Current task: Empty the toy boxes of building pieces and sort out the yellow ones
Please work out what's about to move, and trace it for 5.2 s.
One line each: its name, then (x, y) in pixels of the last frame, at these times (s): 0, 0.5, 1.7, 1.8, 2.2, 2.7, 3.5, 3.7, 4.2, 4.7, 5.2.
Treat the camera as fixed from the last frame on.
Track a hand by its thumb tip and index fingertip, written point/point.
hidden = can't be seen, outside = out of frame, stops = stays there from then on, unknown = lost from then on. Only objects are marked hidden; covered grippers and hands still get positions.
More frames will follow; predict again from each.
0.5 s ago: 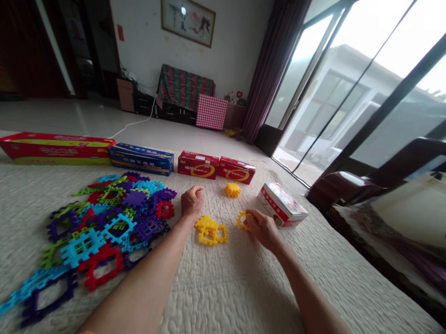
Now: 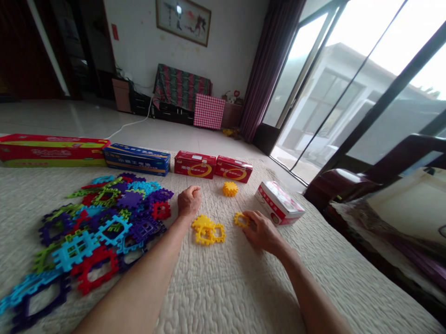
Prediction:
yellow square frame piece: (241, 220) (232, 185) (231, 186) (231, 186) (231, 186) (231, 186) (231, 186) (231, 186) (231, 186) (231, 186) hidden
yellow solid square piece: (203, 223) (203, 223) (205, 226) (206, 227) (208, 228) (223, 214) (220, 213) (220, 212) (221, 213) (221, 210) (233, 184)
left hand: (196, 193)/(201, 189) (196, 193)/(201, 190) (194, 192)/(199, 188) (194, 192)/(199, 188) (194, 192)/(200, 189) (195, 193)/(200, 189) (193, 190)/(197, 189) (192, 188)/(193, 186) stops
right hand: (246, 228)/(242, 216) (237, 190)/(230, 180) (210, 229)/(207, 220) (210, 229)/(210, 224) (208, 227)/(217, 228) (225, 209)/(227, 210) (217, 218)/(220, 211) (216, 217)/(219, 209) (221, 218)/(218, 209) (222, 215)/(220, 205) (234, 188)/(233, 178)

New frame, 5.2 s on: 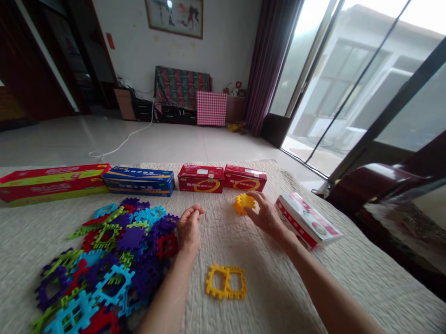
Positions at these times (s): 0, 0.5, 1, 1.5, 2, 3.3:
yellow square frame piece: (236, 282) (236, 282) (236, 282) (236, 282) (235, 282) (247, 242)
right hand: (247, 208)/(245, 196) (244, 205)/(241, 192) (234, 252)/(226, 243) (239, 264)/(230, 254) (241, 271)/(231, 261) (251, 253)/(244, 233)

